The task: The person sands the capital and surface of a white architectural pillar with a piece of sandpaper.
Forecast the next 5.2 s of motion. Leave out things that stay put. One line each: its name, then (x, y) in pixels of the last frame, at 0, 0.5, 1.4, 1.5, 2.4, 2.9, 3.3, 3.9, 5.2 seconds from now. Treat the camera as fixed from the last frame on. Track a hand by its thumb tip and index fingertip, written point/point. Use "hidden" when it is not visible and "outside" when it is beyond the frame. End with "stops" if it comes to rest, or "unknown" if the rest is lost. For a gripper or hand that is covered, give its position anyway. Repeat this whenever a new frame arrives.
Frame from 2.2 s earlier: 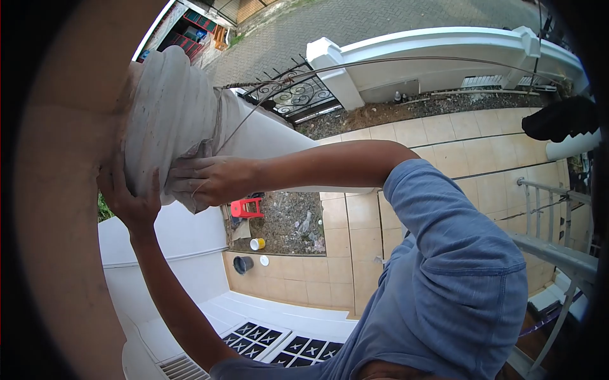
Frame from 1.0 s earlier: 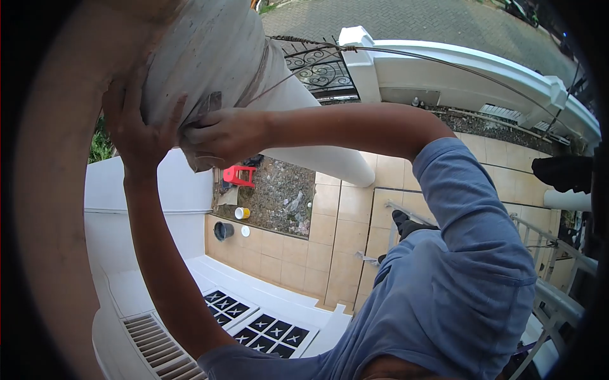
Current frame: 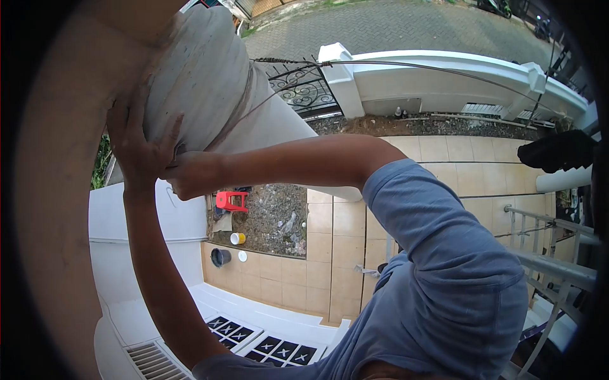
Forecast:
folded gray-brown sandpaper: (175, 166) (251, 76) (240, 57) (250, 72) (240, 57) (250, 38) (238, 36) (242, 49) (243, 36)
left hand: (173, 112)/(145, 81) (173, 120)/(142, 89) (173, 125)/(139, 94) (173, 124)/(139, 93) (170, 121)/(144, 86) (169, 119)/(141, 86) (167, 118)/(139, 86) (170, 121)/(143, 87) (172, 120)/(142, 87)
right hand: (187, 178)/(183, 173) (257, 86)/(244, 66) (241, 83)/(236, 64) (239, 99)/(233, 76) (232, 61)/(230, 54) (248, 45)/(236, 66) (235, 40)/(237, 46) (243, 61)/(240, 45) (241, 55)/(240, 52)

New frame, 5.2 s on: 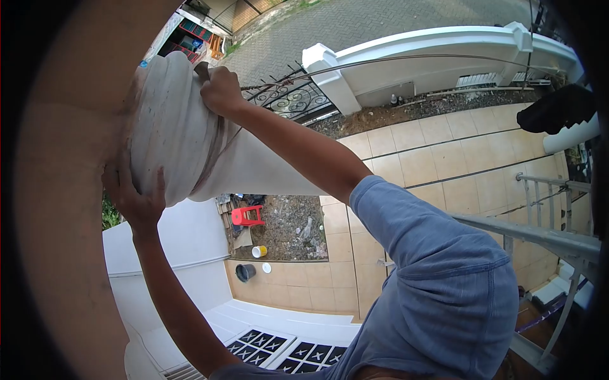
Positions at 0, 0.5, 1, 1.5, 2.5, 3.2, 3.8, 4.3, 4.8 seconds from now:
folded gray-brown sandpaper: (203, 73) (202, 105) (167, 125) (153, 71) hidden (112, 187) (118, 187) (127, 186) (131, 153)
left hand: (157, 166)/(125, 145) (155, 168)/(123, 148) (142, 171)/(124, 147) (128, 184)/(119, 169) (177, 153)/(159, 136) (179, 148)/(161, 135) (185, 142)/(162, 128) (181, 148)/(151, 147) (191, 140)/(163, 135)
right hand: (205, 92)/(205, 89) (192, 100)/(194, 100) (164, 135)/(155, 130) (143, 89)/(146, 90) (121, 224)/(108, 224) (126, 204)/(125, 200) (128, 206)/(124, 198) (137, 206)/(122, 197) (124, 227)/(110, 223)

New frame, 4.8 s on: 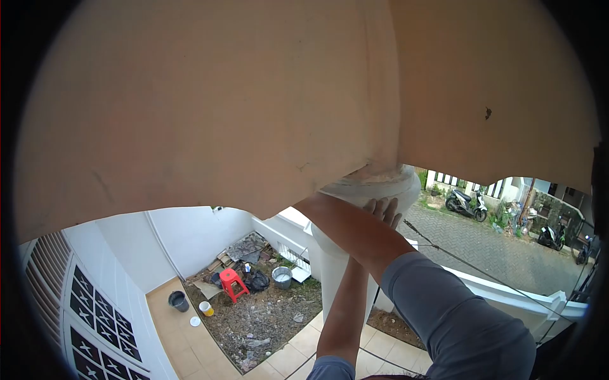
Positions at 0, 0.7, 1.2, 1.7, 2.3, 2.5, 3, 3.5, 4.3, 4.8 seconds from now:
folded gray-brown sandpaper: (382, 185) (412, 182) (419, 183) (426, 185) (419, 194) (416, 198) (422, 188) (397, 237) (392, 243) (404, 224)
left hand: (392, 221)/(390, 202) (383, 216)/(382, 200) (381, 200)/(369, 180) (378, 200)/(366, 179) (370, 192)/(364, 178) (370, 188)/(364, 178) (368, 190)/(361, 179) (367, 190)/(357, 180) (364, 193)/(350, 179) (351, 192)/(352, 177)
right hand: (299, 188)/(298, 172) (412, 188)/(404, 173) (414, 162)/(415, 153) (419, 193)/(415, 185) (414, 201)/(410, 195) (415, 202)/(413, 192) (419, 191)/(416, 185) (387, 251)/(396, 235) (388, 248)/(394, 236) (392, 237)/(396, 227)

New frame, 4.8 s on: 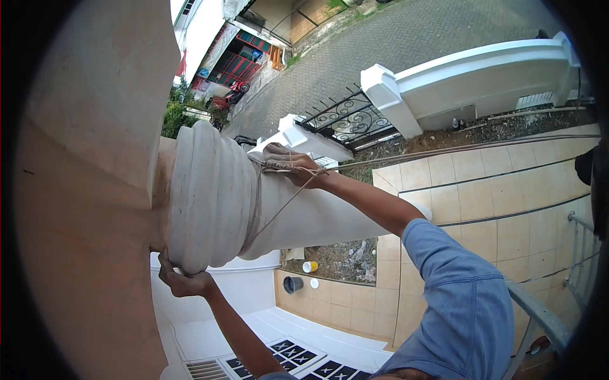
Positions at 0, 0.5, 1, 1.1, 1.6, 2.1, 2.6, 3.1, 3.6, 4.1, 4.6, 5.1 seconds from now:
folded gray-brown sandpaper: (277, 158) (260, 146) (288, 178) (282, 198) (279, 199) (281, 246) (283, 233) (265, 257) (248, 261) (162, 283) (160, 195) (158, 198)
left hand: (175, 260)/(161, 253) (171, 266)/(162, 252) (176, 260)/(162, 253) (176, 259)/(162, 252) (169, 272)/(167, 248) (169, 268)/(164, 248) (173, 269)/(164, 249) (173, 266)/(166, 249) (173, 262)/(170, 251) (203, 268)/(202, 267) (178, 281)/(179, 271) (188, 290)/(188, 273)
right hand: (281, 185)/(266, 180) (259, 151)/(252, 151) (284, 193)/(272, 187) (287, 209)/(272, 207) (285, 223)/(266, 221) (277, 259)/(263, 258) (284, 251)/(267, 252) (271, 261)/(262, 259) (262, 266)/(249, 267) (172, 290)/(155, 275) (158, 203)/(146, 179) (152, 210)/(140, 179)

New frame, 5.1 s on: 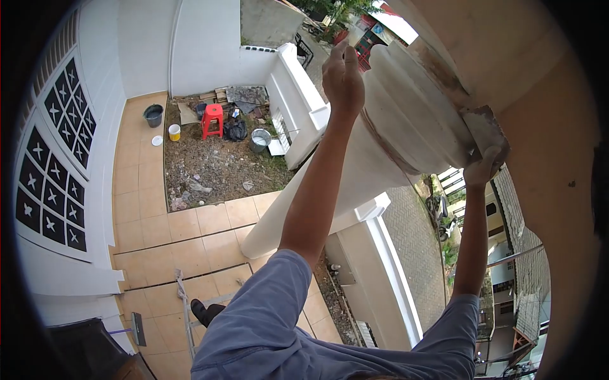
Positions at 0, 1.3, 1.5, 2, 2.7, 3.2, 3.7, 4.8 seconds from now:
folded gray-brown sandpaper: (485, 133) (490, 139) (489, 138) (490, 137) (487, 150) (367, 143) (362, 148) (482, 161)
left hand: (360, 60)/(362, 60) (403, 164)/(375, 124) (414, 257)/(416, 231) (431, 242)/(434, 211) (481, 150)/(484, 118) (359, 158)/(368, 144) (363, 164)/(372, 156) (494, 137)/(483, 126)
right hand: (496, 146)/(499, 128) (495, 149)/(500, 133) (493, 146)/(496, 131) (495, 148)/(499, 133) (501, 162)/(485, 131) (490, 147)/(480, 128) (491, 137)/(474, 136) (480, 190)/(489, 176)

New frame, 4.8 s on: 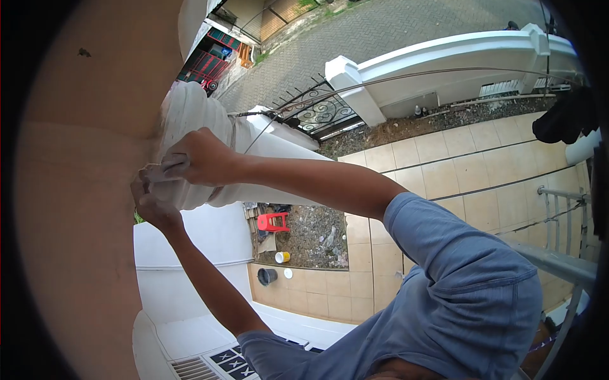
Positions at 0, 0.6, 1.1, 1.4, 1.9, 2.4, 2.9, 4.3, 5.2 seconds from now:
folded gray-brown sandpaper: (164, 178) (240, 185) (249, 174) (221, 205) (245, 174) (242, 173) (250, 177) (253, 147) (243, 127)
left hand: (141, 185)/(145, 171) (164, 177)/(153, 172) (164, 173)/(151, 169) (163, 174)/(153, 169) (162, 175)/(150, 168) (161, 181)/(153, 175) stops
right hand: (182, 178)/(169, 162) (253, 191)/(245, 188) (253, 191)/(242, 189) (233, 209)/(219, 208) (248, 186)/(235, 186) (242, 192)/(228, 195) (254, 194)/(242, 195) (253, 155)/(241, 149) (249, 148)/(236, 141)

